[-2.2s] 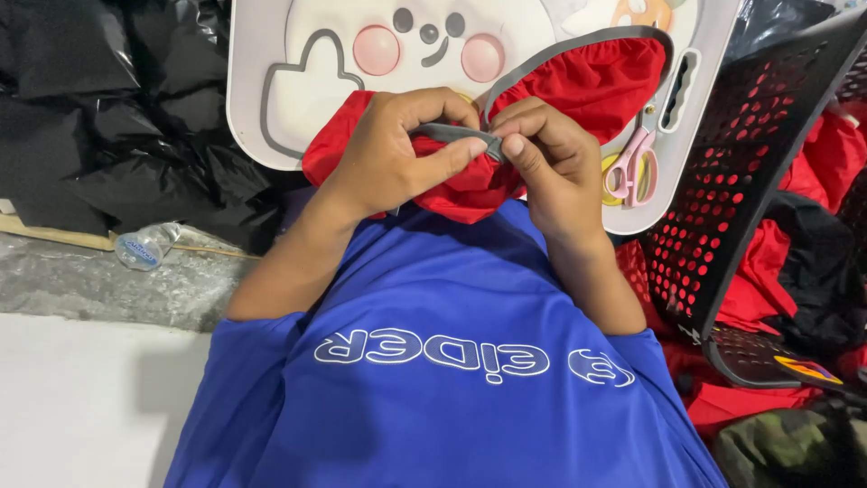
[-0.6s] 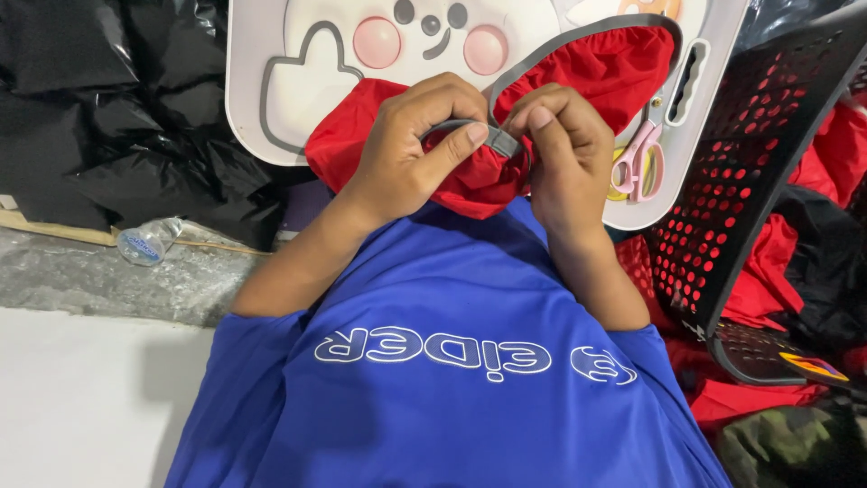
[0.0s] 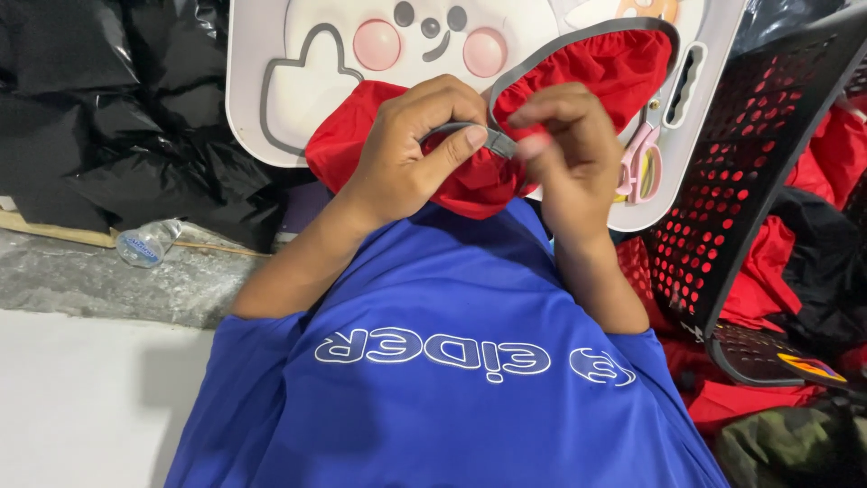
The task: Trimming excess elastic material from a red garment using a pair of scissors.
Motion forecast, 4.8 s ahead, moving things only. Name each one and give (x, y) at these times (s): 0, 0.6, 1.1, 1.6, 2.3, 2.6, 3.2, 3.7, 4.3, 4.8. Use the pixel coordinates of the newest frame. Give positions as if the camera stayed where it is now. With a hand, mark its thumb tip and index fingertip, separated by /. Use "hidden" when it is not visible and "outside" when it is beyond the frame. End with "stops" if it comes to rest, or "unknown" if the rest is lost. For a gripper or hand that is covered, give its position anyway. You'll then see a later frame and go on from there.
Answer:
red garment with gray elastic trim: (485, 142) (488, 125) (488, 121) (487, 123) (488, 141) (486, 145) (481, 148) (477, 115) (428, 88) (447, 94)
left hand: (484, 128)/(479, 142) (453, 112)/(439, 137) (427, 117)/(433, 147) (421, 119)/(428, 161) (434, 118)/(434, 138) (427, 120)/(419, 143) (444, 140)/(453, 139) (431, 113)/(429, 138) (352, 133)/(384, 164) (390, 114)/(421, 137)
right hand: (521, 133)/(529, 120) (539, 129)/(538, 151) (559, 140)/(554, 165) (544, 149)/(556, 136) (536, 136)/(527, 139) (538, 137)/(526, 142) (513, 146)/(503, 146) (539, 119)/(537, 126) (548, 116)/(569, 142) (537, 112)/(544, 132)

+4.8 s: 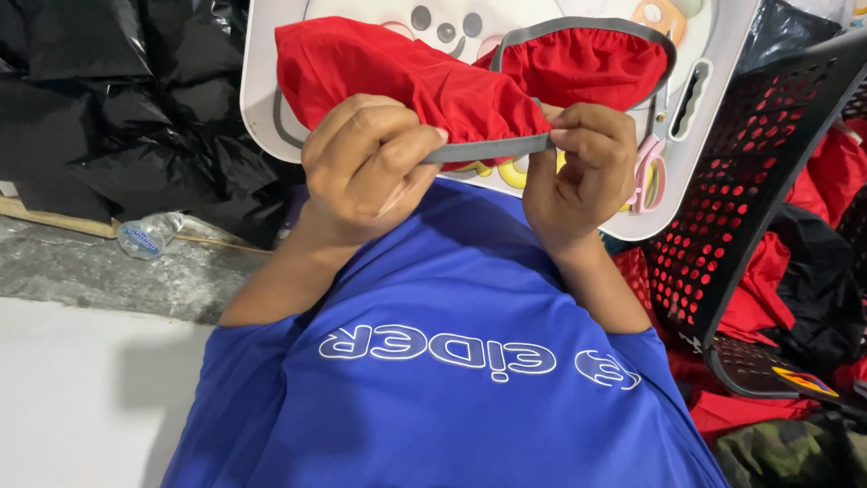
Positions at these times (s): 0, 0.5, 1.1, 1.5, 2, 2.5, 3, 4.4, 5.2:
red garment with gray elastic trim: (467, 98) (484, 109) (485, 112) (486, 110) (492, 113) (492, 110) (499, 115) (499, 109) (503, 116)
left hand: (414, 114)/(442, 138) (425, 110)/(418, 139) (419, 127)/(416, 139) (468, 127)/(484, 125) (444, 128)/(439, 164) (428, 127)/(429, 151) (441, 125)/(429, 162) (494, 137)/(501, 132) (394, 110)/(423, 138)
right hand: (552, 119)/(559, 139) (540, 128)/(537, 128) (548, 126)/(541, 124) (493, 145)/(527, 117) (595, 134)/(588, 144) (599, 148)/(596, 142) (569, 128)/(562, 142) (525, 133)/(531, 135) (591, 143)/(583, 163)

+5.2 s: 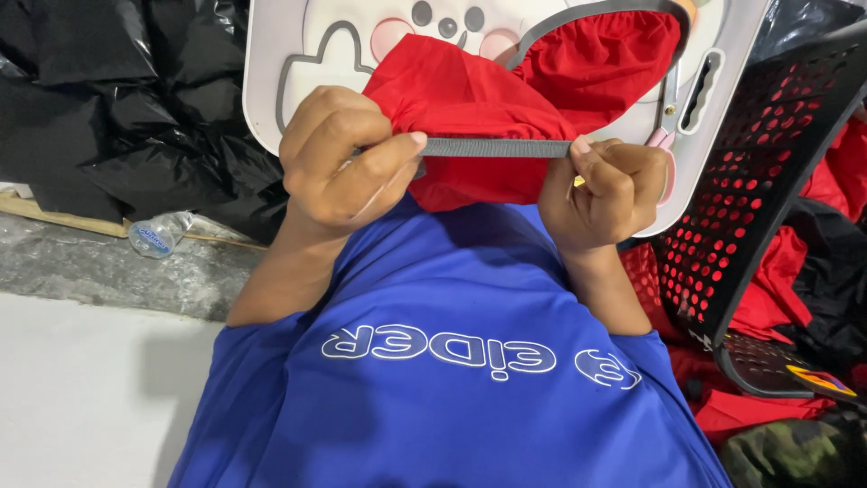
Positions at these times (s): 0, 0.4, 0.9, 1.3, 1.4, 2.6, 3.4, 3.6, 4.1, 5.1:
red garment with gray elastic trim: (501, 111) (500, 111) (505, 114) (504, 113) (504, 112) (496, 108) (501, 100) (500, 98) (475, 117) (491, 108)
left hand: (389, 107)/(418, 135) (365, 115)/(417, 114) (440, 117)/(435, 135) (425, 105)/(423, 134) (424, 104)/(423, 132) (372, 112)/(400, 146) (412, 106)/(429, 125) (432, 102)/(430, 95) (395, 127)/(397, 147) (449, 113)/(460, 101)
right hand: (594, 137)/(585, 158) (591, 146)/(584, 158) (541, 135)/(531, 143) (550, 124)/(540, 127) (550, 122)/(540, 127) (582, 137)/(581, 141) (592, 141)/(593, 139) (580, 121)/(575, 116) (532, 127)/(534, 129) (531, 114)/(564, 86)

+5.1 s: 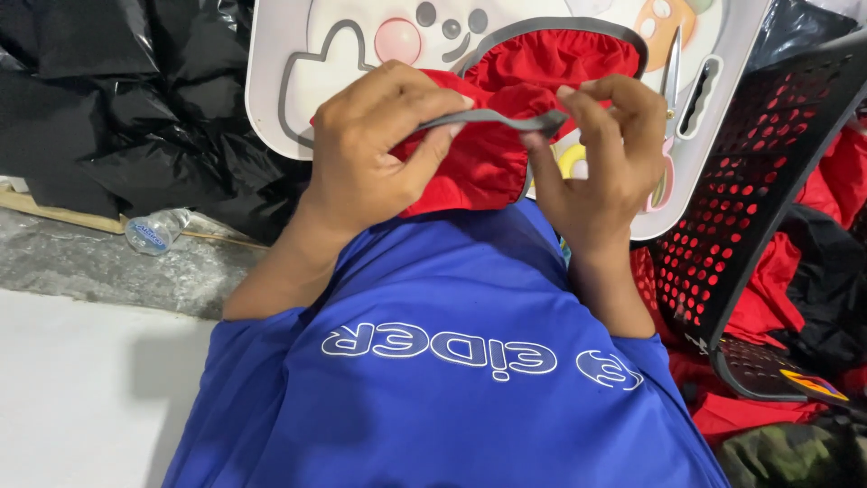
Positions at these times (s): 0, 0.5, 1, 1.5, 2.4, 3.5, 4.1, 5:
red garment with gray elastic trim: (494, 111) (492, 105) (481, 100) (484, 96) (487, 105) (487, 109) (490, 106) (477, 96)
left hand: (453, 116)/(464, 104) (427, 99)/(431, 130) (350, 113)/(379, 143) (404, 92)/(430, 99) (414, 111)/(405, 137) (465, 154)/(476, 154) (463, 155)/(470, 140) (435, 138)/(428, 114)
right hand: (533, 118)/(566, 91) (595, 119)/(592, 135) (606, 129)/(607, 148) (592, 133)/(581, 118) (573, 127)/(565, 135) (524, 121)/(511, 121) (519, 115)/(534, 119) (634, 132)/(629, 103)

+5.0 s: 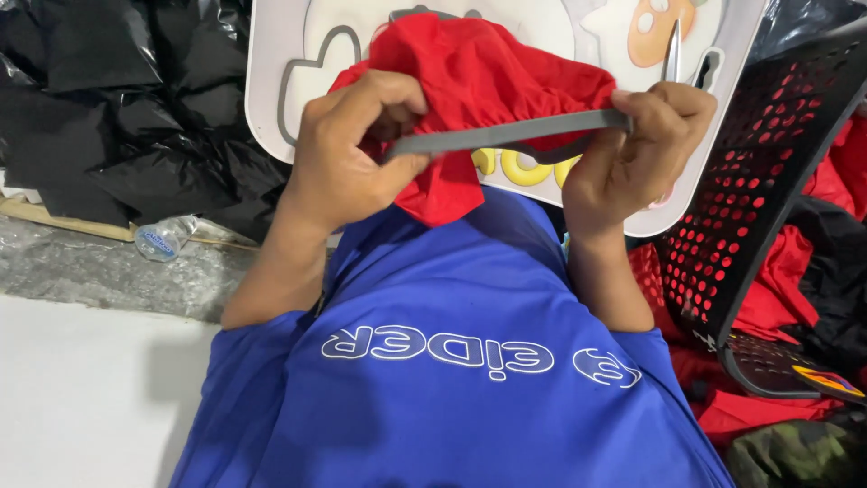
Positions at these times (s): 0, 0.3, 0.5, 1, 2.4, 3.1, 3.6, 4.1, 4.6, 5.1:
red garment with gray elastic trim: (467, 98) (471, 89) (459, 79) (449, 81) (438, 74) (456, 79) (459, 87) (461, 87) (469, 80) (472, 80)
left hand: (427, 141)/(418, 117) (397, 148)/(429, 112) (338, 91)/(363, 76) (423, 156)/(397, 171) (428, 105)/(479, 121) (412, 108)/(445, 111) (418, 101)/(414, 128) (418, 106)/(413, 130) (481, 131)/(477, 128) (374, 105)/(392, 149)
right hand: (628, 129)/(620, 100) (619, 133)/(621, 115) (601, 120)/(589, 110) (606, 122)/(595, 106) (504, 141)/(503, 128) (548, 127)/(545, 122) (567, 116)/(550, 113) (565, 117)/(550, 115) (495, 142)/(523, 123) (588, 130)/(588, 143)

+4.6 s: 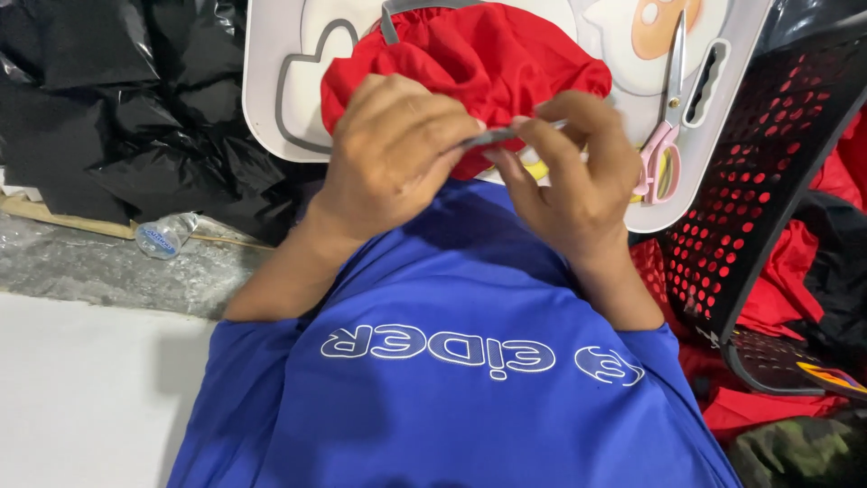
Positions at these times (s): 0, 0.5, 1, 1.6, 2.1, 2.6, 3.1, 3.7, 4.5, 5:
red garment with gray elastic trim: (467, 75) (470, 75) (468, 78) (474, 75) (472, 77) (465, 89) (466, 93) (478, 79) (480, 96) (485, 82)
left hand: (479, 128)/(475, 125) (369, 101)/(388, 146) (336, 105)/(358, 148) (398, 87)/(401, 111) (402, 101)/(406, 120) (419, 104)/(418, 115) (409, 94)/(423, 123) (473, 148)/(478, 121) (460, 145)/(470, 98) (477, 135)/(481, 118)
right hand: (494, 139)/(522, 119) (589, 126)/(590, 140) (597, 135)/(616, 155) (603, 109)/(627, 118) (600, 98)/(590, 92) (600, 105)/(588, 116) (611, 91)/(601, 106) (488, 127)/(511, 154) (509, 107)/(520, 110) (499, 116)/(509, 92)

